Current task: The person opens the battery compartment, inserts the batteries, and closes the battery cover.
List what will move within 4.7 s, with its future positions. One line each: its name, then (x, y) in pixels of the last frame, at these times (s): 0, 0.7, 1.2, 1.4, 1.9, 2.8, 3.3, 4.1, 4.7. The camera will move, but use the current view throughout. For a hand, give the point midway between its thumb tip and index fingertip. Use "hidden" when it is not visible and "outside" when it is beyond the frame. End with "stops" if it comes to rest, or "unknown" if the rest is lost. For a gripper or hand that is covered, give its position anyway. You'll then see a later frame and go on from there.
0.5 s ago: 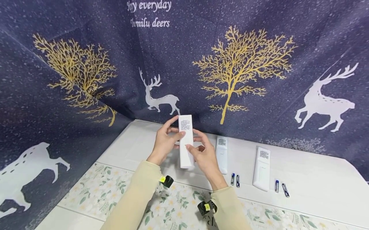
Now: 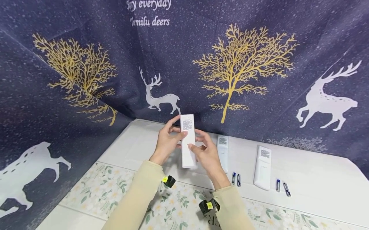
white remote control: (188, 141) (187, 141) (184, 140) (182, 141) (181, 150) (181, 154) stops
left hand: (182, 124) (183, 124) (179, 122) (177, 125) (176, 135) (176, 141) (176, 143) (176, 129) (187, 128)
right hand: (191, 138) (190, 140) (188, 139) (186, 141) (185, 149) (184, 154) (184, 156) (191, 145) (206, 140)

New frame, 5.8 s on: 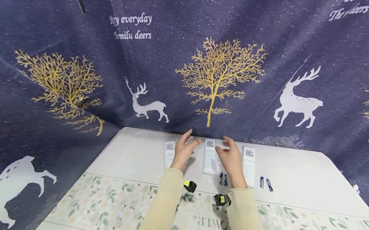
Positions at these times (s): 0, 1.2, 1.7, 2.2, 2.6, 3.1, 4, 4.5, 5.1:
white remote control: (210, 157) (211, 155) (213, 155) (212, 152) (212, 147) (210, 142) (207, 141) (204, 140) (203, 139)
white battery cover: (209, 164) (210, 163) (211, 163) (211, 162) (210, 159) (209, 154) (206, 153) stops
left hand: (195, 135) (208, 143) (211, 148) (208, 144) (206, 138) (203, 131) (200, 128) (198, 128) (198, 126)
right hand: (221, 142) (219, 144) (220, 145) (218, 144) (216, 145) (211, 146) (208, 146) (205, 147) (204, 147)

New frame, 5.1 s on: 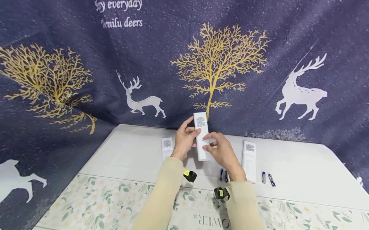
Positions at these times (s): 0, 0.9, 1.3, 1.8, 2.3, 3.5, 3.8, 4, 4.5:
white battery cover: (204, 148) (204, 148) (208, 145) (218, 142) (219, 148) (218, 158) stops
right hand: (203, 144) (203, 144) (208, 140) (219, 137) (220, 144) (220, 154) (220, 149) (218, 144) (217, 143)

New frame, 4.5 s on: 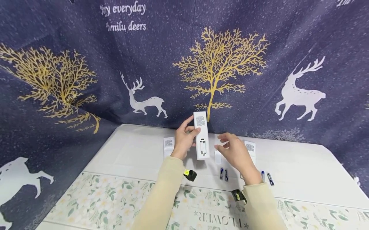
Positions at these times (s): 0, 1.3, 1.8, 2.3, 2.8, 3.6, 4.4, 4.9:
white remote control: (202, 135) (202, 136) (202, 136) (204, 140) stops
blue and black battery: (221, 173) (221, 173) (221, 173) (221, 173) (221, 173) (221, 173) (220, 171) (220, 165)
left hand: (196, 121) (196, 122) (197, 123) (198, 126) stops
right hand: (217, 142) (223, 168) (221, 172) (222, 175) (222, 174) (220, 175) (219, 170) (219, 164)

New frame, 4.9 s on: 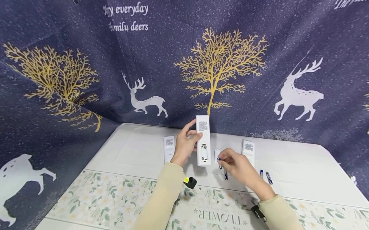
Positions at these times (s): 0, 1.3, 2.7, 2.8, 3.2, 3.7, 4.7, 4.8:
blue and black battery: (220, 164) (209, 147) (203, 152) stops
right hand: (219, 162) (209, 142) (203, 147) (204, 145) (207, 137) stops

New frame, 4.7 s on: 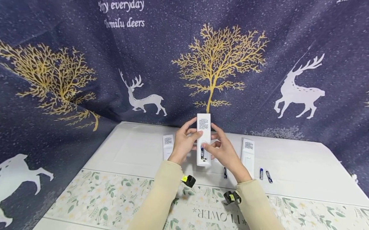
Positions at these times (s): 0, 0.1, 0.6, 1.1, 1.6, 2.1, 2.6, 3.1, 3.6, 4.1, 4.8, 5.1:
blue and black battery: (225, 173) (225, 173) (225, 173) (225, 173) (225, 173) (225, 173) (225, 173) (225, 174) (226, 174) (223, 161) (215, 150) (212, 151)
right hand: (207, 135) (207, 134) (207, 134) (208, 135) (212, 133) (226, 143) (229, 159) (224, 171) (223, 173) (222, 160) (214, 148) (211, 152)

